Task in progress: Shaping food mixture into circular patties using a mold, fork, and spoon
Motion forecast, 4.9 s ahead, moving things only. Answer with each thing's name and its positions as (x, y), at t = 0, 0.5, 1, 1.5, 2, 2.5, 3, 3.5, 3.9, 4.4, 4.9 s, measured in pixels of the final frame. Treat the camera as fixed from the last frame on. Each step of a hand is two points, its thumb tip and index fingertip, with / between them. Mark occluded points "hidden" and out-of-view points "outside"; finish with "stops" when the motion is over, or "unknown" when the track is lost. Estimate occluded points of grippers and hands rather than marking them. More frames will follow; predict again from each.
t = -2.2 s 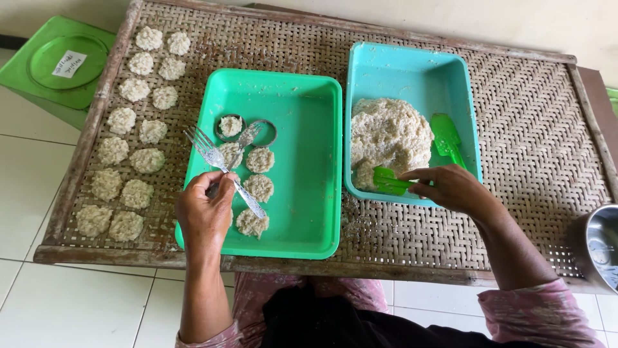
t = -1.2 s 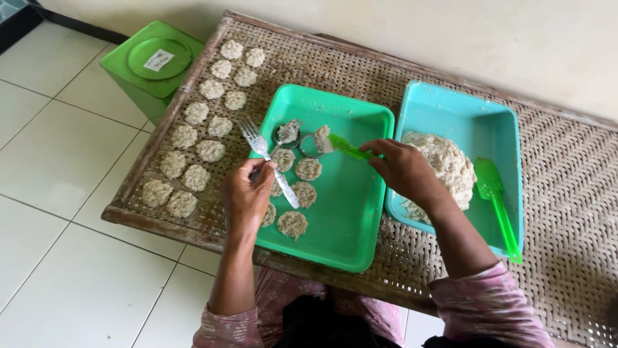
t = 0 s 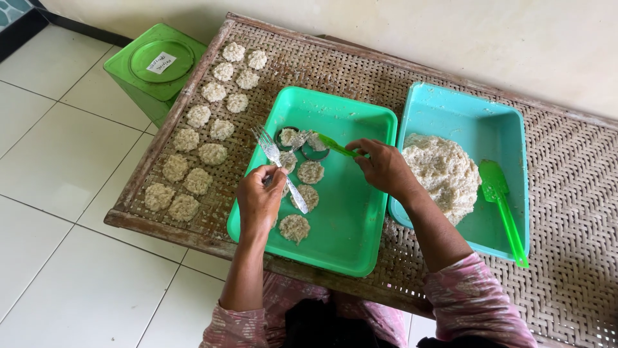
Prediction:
green plastic spatula with loop handle: (349, 153) (346, 149) (417, 156) (446, 190) (440, 189) stops
larger patterned metal fork: (281, 171) (288, 174) (294, 168) (290, 173) (287, 141) (313, 135) (374, 111) (353, 124) (339, 127) (339, 125) (357, 127)
smaller patterned metal fork: (286, 159) (291, 165) (294, 162) (291, 166) (291, 130) (308, 132) (274, 166) (286, 164) (290, 157) stops
left hand: (284, 173)/(285, 174) (289, 174)/(290, 177) (296, 169)/(295, 171) (290, 176)/(289, 176) (293, 149)/(291, 148) (306, 156)/(306, 145) (267, 180)/(270, 167) (275, 177)/(279, 168) (280, 169)/(283, 160) (284, 163)/(287, 156) (285, 164)/(288, 158)
right hand: (357, 159)/(347, 149) (356, 157)/(347, 145) (426, 172)/(420, 158) (446, 196)/(453, 181) (295, 192)/(299, 158) (335, 136)/(340, 133) (388, 110)/(394, 106) (350, 127)/(351, 116) (340, 130)/(336, 127) (342, 130)/(338, 127) (356, 125)/(352, 124)

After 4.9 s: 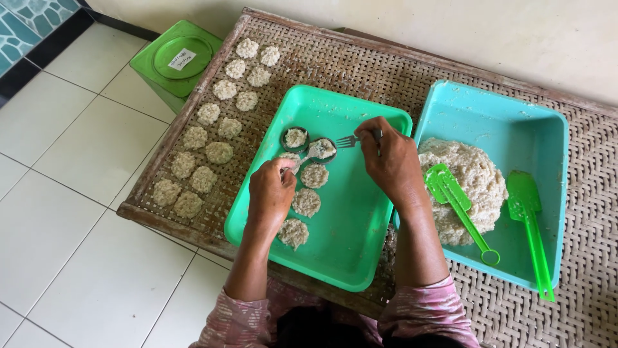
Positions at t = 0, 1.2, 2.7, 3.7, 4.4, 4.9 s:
larger patterned metal fork: (364, 138) (354, 133) (340, 140) (335, 141) (342, 140) (349, 142)
smaller patterned metal fork: (299, 164) (289, 161) (284, 169) (286, 165) (287, 165) (282, 168)
left hand: (289, 175)/(294, 168) (278, 177)/(285, 166) (278, 182)/(283, 175) (280, 178)/(285, 170) (280, 178)/(285, 169) (272, 182)/(278, 173)
right hand: (363, 136)/(358, 135) (358, 135)/(353, 134) (347, 142)/(340, 141) (343, 145)/(337, 145) (350, 141)/(344, 142) (356, 142)/(350, 143)

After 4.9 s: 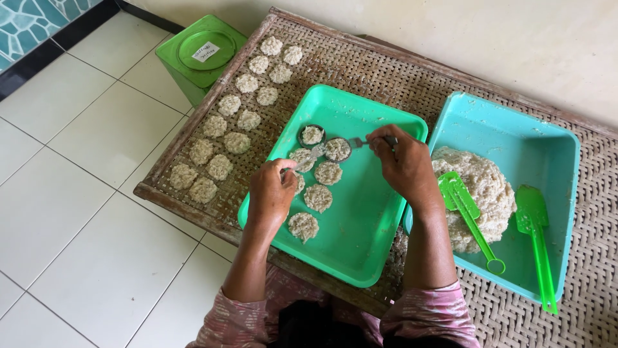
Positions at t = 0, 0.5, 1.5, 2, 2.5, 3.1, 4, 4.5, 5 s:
larger patterned metal fork: (370, 142) (360, 147) (364, 136) (333, 139) (321, 136) (328, 142) (332, 138) (331, 134) (321, 144)
smaller patterned metal fork: (300, 163) (299, 161) (288, 157) (282, 157) (284, 153) (286, 154) (281, 161) (280, 160) (269, 158)
left hand: (290, 175)/(296, 168) (289, 175)/(295, 168) (276, 169)/(280, 161) (277, 168)/(282, 161) (278, 164)/(282, 158) (284, 162)/(287, 156) (275, 172)/(278, 167) (275, 172)/(278, 165) (267, 171)/(270, 162)
right hand: (376, 143)/(371, 143) (368, 147)/(361, 148) (373, 138)/(365, 136) (343, 137)/(337, 137) (330, 139)/(323, 139) (336, 143)/(329, 145) (347, 137)/(337, 138) (342, 135)/(333, 136) (333, 139)/(325, 141)

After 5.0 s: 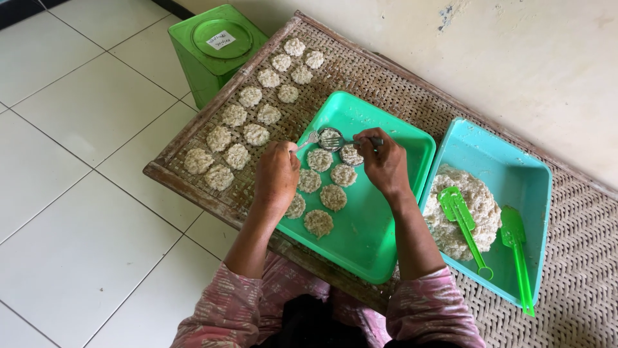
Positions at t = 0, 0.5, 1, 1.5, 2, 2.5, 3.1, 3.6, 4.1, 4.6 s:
larger patterned metal fork: (352, 142) (351, 136) (355, 133) (358, 134) (365, 137) (361, 139) (362, 132) (365, 132) (362, 141) (361, 143)
smaller patterned metal fork: (296, 149) (301, 150) (300, 150) (303, 149) (308, 153) (314, 156) (306, 151) (316, 149) (315, 154) (312, 155)
left hand: (293, 160)/(295, 153) (298, 159)/(300, 154) (298, 159)/(299, 154) (299, 159)/(301, 154) (303, 162)/(305, 157) (305, 162)/(310, 159) (300, 159)/(302, 156) (313, 158)/(316, 152) (309, 161)/(312, 158) (305, 163)/(309, 159)
right hand: (364, 140)/(357, 140) (363, 133)/(356, 133) (369, 132)/(361, 132) (372, 132)/(363, 130) (380, 135)/(371, 134) (373, 138)/(366, 136) (372, 132)/(364, 131) (374, 132)/(366, 132) (375, 141)/(368, 142) (374, 142)/(367, 140)

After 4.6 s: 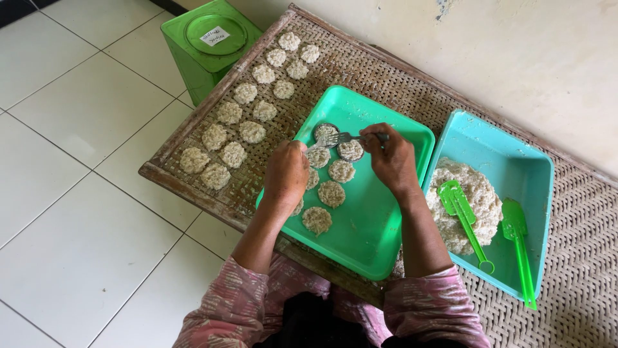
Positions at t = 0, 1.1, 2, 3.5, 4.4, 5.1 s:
larger patterned metal fork: (357, 137) (339, 157) (290, 152) (274, 158) stops
smaller patterned metal fork: (308, 151) (322, 152) (298, 138) (284, 143) stops
metal ring mold: (325, 134) (325, 134) (325, 134) (333, 133) (353, 112) (344, 113)
left hand: (301, 159)/(304, 155) (313, 161)/(319, 157) (289, 156)/(295, 158) (275, 161)/(279, 165) stops
right hand: (370, 136)/(363, 134) (342, 168)/(333, 166) (368, 148)/(364, 116) (347, 123)/(331, 113) (366, 114)/(367, 105) (364, 138)/(353, 133)

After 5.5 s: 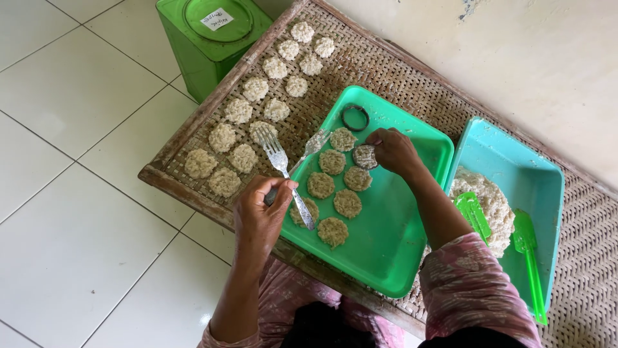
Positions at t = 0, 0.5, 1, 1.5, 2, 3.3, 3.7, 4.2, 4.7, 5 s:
green plastic spatula with loop handle: (480, 230) (480, 230) (480, 230) (480, 230) (480, 230) (480, 244) (504, 236) (533, 308) (516, 299) (502, 287)
larger patterned metal fork: (289, 180) (288, 180) (289, 180) (288, 182) (294, 182) (353, 226) (355, 228) stops
smaller patterned metal fork: (298, 163) (298, 163) (298, 164) (298, 165) (305, 166) (373, 218) (374, 219) stops
metal ring mold: (366, 157) (367, 158) (378, 149) (386, 133) (380, 132) (398, 147) stops
left hand: (289, 182)/(291, 186) (288, 182)/(293, 186) (290, 182)/(294, 187) (286, 186)/(292, 189) (297, 186)/(299, 190) (354, 235)/(352, 237) (356, 235)/(353, 238) stops
right hand: (378, 146)/(368, 143) (375, 149)/(367, 143) (384, 142)/(379, 138) (396, 127)/(391, 119) (392, 132)/(388, 118) (495, 281)/(513, 272) (539, 261)/(528, 247) (565, 341)/(555, 315) (544, 322)/(531, 299) (523, 303)/(509, 283)

